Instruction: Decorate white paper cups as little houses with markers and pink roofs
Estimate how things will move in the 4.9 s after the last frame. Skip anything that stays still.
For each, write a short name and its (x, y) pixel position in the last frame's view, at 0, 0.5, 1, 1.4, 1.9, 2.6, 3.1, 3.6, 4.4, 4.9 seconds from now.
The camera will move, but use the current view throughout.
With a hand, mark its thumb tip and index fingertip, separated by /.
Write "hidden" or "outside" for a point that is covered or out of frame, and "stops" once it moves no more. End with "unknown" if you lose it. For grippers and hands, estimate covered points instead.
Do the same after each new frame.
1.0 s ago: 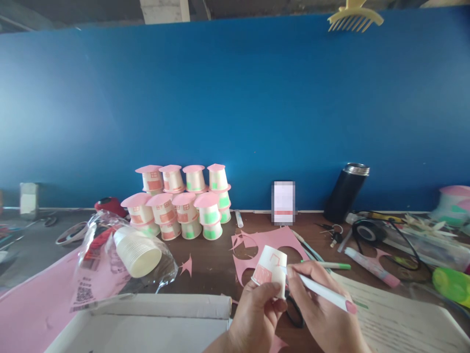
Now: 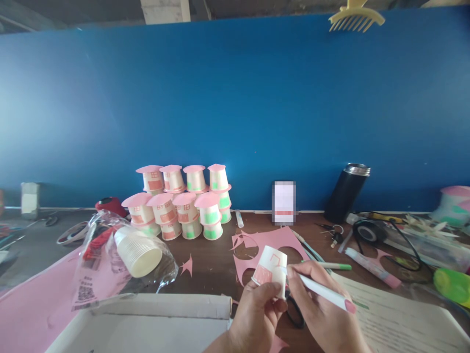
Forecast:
white marker with pink end: (320, 290) (320, 290) (320, 290) (330, 291) (331, 292) (324, 292) stops
left hand: (282, 284)/(279, 272) (283, 284)/(280, 272) (283, 284)/(280, 272) (281, 284)/(276, 275) (286, 285)/(283, 274) (291, 286)/(291, 277) (291, 287)/(292, 279) (288, 284)/(289, 275) (285, 285)/(285, 272) (283, 285)/(282, 271)

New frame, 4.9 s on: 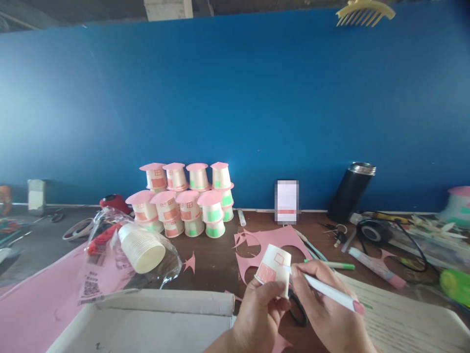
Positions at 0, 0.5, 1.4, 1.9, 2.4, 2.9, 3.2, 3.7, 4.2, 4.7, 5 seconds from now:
left hand: (286, 283)/(285, 269) (285, 283)/(283, 270) (290, 285)/(288, 273) (291, 286)/(289, 275) (291, 286)/(290, 274) (292, 287)/(291, 275) stops

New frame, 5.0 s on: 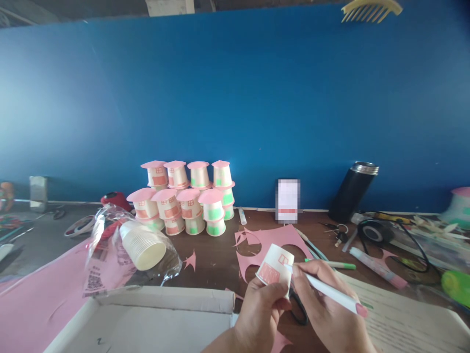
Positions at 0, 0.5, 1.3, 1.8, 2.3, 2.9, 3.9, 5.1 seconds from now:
white marker with pink end: (328, 290) (344, 289) (335, 287) (332, 287) (331, 287) (330, 287) stops
left hand: (292, 285)/(293, 277) (283, 279)/(277, 272) (292, 287)/(293, 276) (295, 290)/(297, 279) (295, 289)/(295, 283) (294, 288)/(295, 275) (291, 285)/(290, 274) (288, 283)/(287, 269)
right hand: (296, 272)/(298, 278) (309, 267)/(309, 268) (301, 269)/(304, 275) (298, 269)/(302, 275) stops

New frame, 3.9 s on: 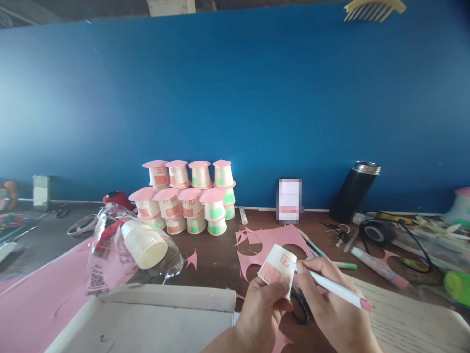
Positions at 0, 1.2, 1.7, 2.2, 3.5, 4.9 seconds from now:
white marker with pink end: (331, 285) (329, 285) (333, 271) (319, 268) (348, 289) (339, 287)
left hand: (292, 284)/(291, 273) (290, 282)/(288, 268) (288, 276)/(283, 269) (301, 286)/(293, 276) (278, 264)/(277, 268) (284, 270)/(290, 290)
right hand: (298, 267)/(303, 274) (299, 267)/(302, 275) (315, 254)/(308, 242) (302, 251)/(287, 241) (314, 264)/(311, 258) (306, 267)/(304, 267)

